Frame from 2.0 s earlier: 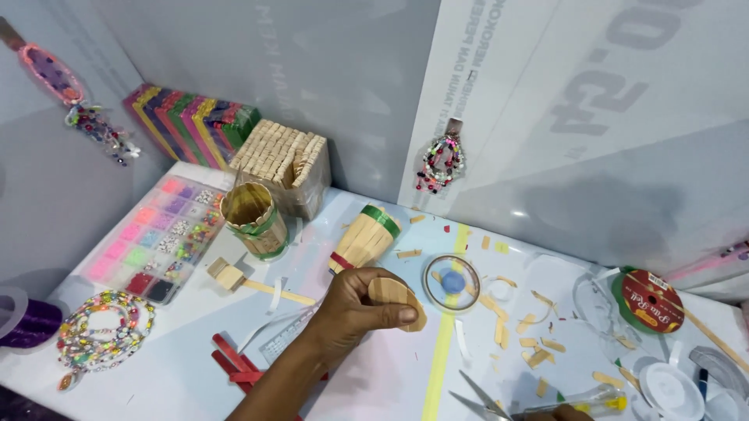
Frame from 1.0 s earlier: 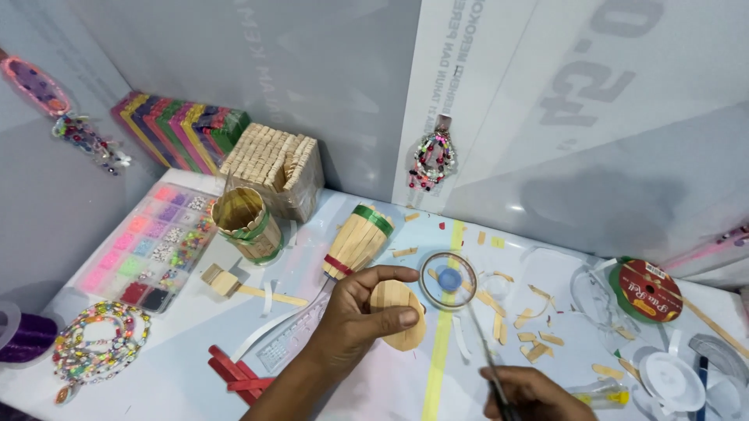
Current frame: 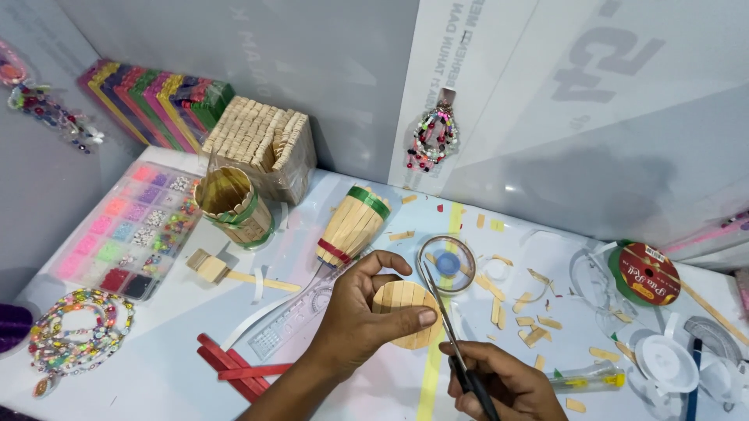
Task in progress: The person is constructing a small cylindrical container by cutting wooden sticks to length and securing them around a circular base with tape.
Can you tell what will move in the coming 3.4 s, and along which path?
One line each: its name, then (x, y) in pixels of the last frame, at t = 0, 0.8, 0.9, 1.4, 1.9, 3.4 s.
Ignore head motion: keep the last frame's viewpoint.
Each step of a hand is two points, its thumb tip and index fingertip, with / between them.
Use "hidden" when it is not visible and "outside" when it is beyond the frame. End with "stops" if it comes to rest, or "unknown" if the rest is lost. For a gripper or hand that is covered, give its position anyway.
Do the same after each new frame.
black-handled scissors: (458, 353) (455, 354) (456, 355) (463, 354) (476, 349) (459, 361)
right hand: (458, 393)/(444, 347) (453, 390)/(442, 350) (452, 392)/(444, 348) (466, 385)/(448, 351) (482, 380)/(455, 352) (457, 401)/(444, 359)

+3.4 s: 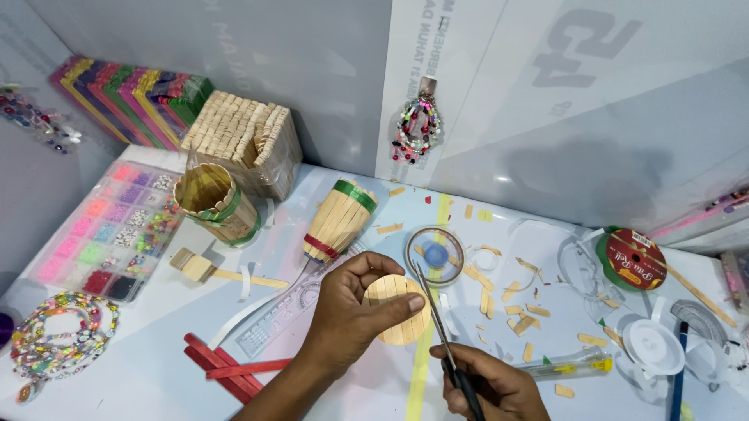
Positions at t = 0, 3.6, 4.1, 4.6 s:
round wooden stick disc: (396, 310) (394, 332) stops
black-handled scissors: (448, 353) (488, 333) (489, 330) (504, 320)
right hand: (447, 393)/(434, 351) (485, 368)/(498, 332) (485, 365)/(499, 329) (508, 361)/(509, 315)

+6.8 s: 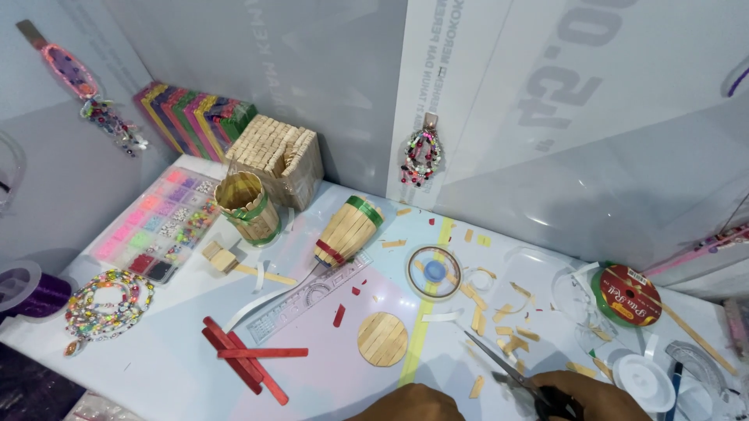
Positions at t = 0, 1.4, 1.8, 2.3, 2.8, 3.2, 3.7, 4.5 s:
black-handled scissors: (524, 381) (540, 376) (506, 344) (536, 372) stops
stick cup with green and red bands: (349, 232) (359, 223) (361, 213) (357, 213) (356, 213) (369, 219) (375, 222) (369, 220)
blue bottle cap: (434, 270) (434, 270) (434, 270) (432, 270) (427, 274) (419, 263) (414, 262) (411, 262)
left hand: outside (373, 242)/(344, 192) (379, 223)/(339, 177) (364, 219)/(338, 179) (362, 215)/(348, 187) (368, 226)/(348, 183) (375, 230)/(352, 187) (372, 224)/(360, 195)
right hand: (547, 418)/(528, 379) (559, 399)/(554, 363) (489, 353)/(489, 335) (430, 288)/(437, 264) (416, 283)/(424, 262) (404, 275)/(419, 241) (399, 274)/(415, 249) (400, 273)/(418, 250)

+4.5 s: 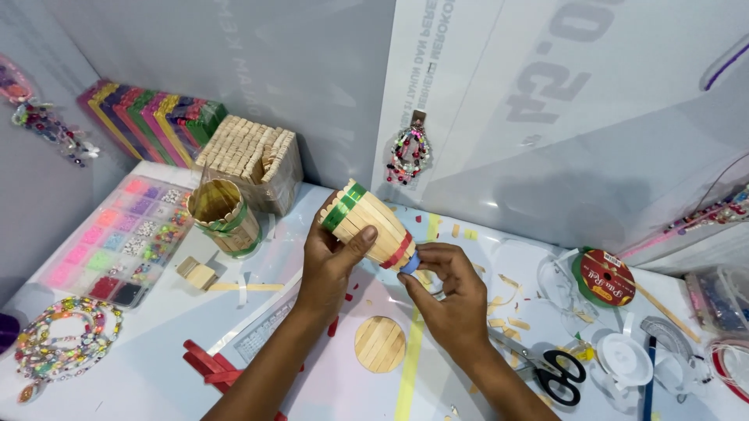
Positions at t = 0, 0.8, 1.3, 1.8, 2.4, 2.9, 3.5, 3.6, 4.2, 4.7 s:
round wooden stick disc: (380, 344) (380, 344) (379, 343) (398, 287) (402, 278) (397, 277) (394, 283) (394, 282) (397, 285) (402, 290)
stick cup with green and red bands: (367, 226) (367, 225) (345, 212) (356, 218) (386, 230) (386, 225) (382, 229) (382, 229) (388, 230) (400, 236)
blue bottle cap: (410, 264) (405, 264) (386, 245) (396, 254) hidden hidden (392, 276) (392, 276) hidden hidden
left hand: (372, 231)/(353, 199) (371, 234)/(364, 211) (352, 221)/(338, 201) (368, 238)/(346, 199) (408, 265)/(367, 193) (408, 257)/(368, 199) (405, 255)/(365, 202) (406, 255)/(363, 201) (409, 260)/(369, 202) (416, 275)/(387, 209)
right hand: (402, 278)/(418, 253) (411, 268)/(408, 255) (382, 367)/(379, 306) (408, 279)/(406, 280) (419, 267)/(406, 264) (419, 259)/(399, 261) (419, 260)/(398, 262) (419, 260)/(396, 263) (418, 259)/(401, 263) (424, 257)/(402, 259)

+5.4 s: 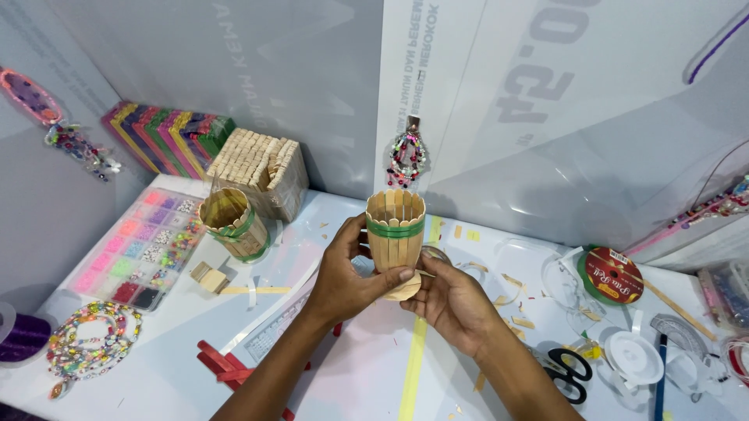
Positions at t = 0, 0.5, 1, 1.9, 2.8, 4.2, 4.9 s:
round wooden stick disc: (400, 287) (402, 287) (404, 287) (394, 307) (377, 315) stops
stick cup with green and red bands: (396, 235) (397, 236) (402, 238) (398, 238) (392, 237) (371, 253) (377, 260)
thin tape roll: (432, 263) (432, 263) (432, 263) (432, 263) (437, 270) (449, 270) (449, 270)
left hand: (409, 270)/(387, 215) (411, 274)/(392, 225) (414, 279)/(396, 231) (410, 275)/(395, 230) (399, 277)/(390, 224) (378, 272)/(348, 220) (362, 261)/(348, 226)
right hand: (421, 254)/(406, 257) (422, 253)/(410, 258) (424, 254)/(403, 254) (402, 292)/(392, 287) (440, 303)/(444, 299) (403, 311)/(418, 284) (407, 309)/(423, 282)

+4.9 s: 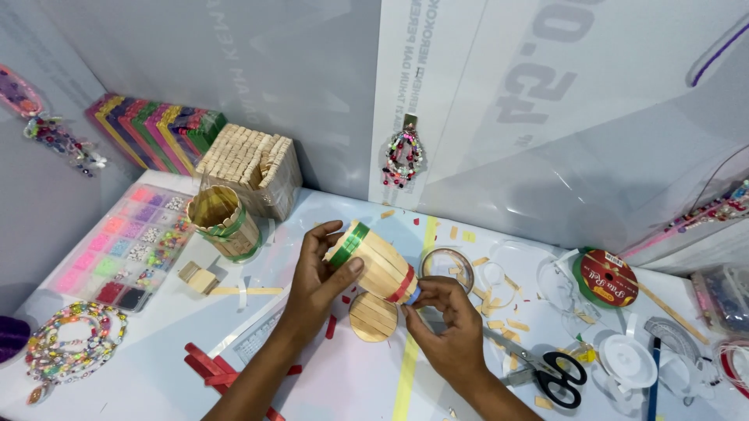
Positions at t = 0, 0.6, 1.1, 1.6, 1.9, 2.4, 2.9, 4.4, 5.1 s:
stick cup with green and red bands: (373, 262) (363, 275) (362, 273) (361, 270) (363, 269) (357, 266) (353, 262) (364, 275) (376, 281)
left hand: (358, 263)/(343, 226) (364, 274)/(355, 232) (357, 261)/(354, 241) (358, 260)/(351, 236) (360, 263)/(351, 234) (351, 259)/(346, 228) (343, 252)/(344, 228) (376, 291)/(348, 213) (380, 287)/(360, 223)
right hand: (403, 311)/(420, 284) (400, 316)/(413, 291) (417, 310)/(418, 300) (405, 312)/(413, 282) (407, 307)/(415, 284) (412, 307)/(416, 284) (405, 314)/(405, 287) (392, 320)/(409, 266) (378, 330)/(406, 271)

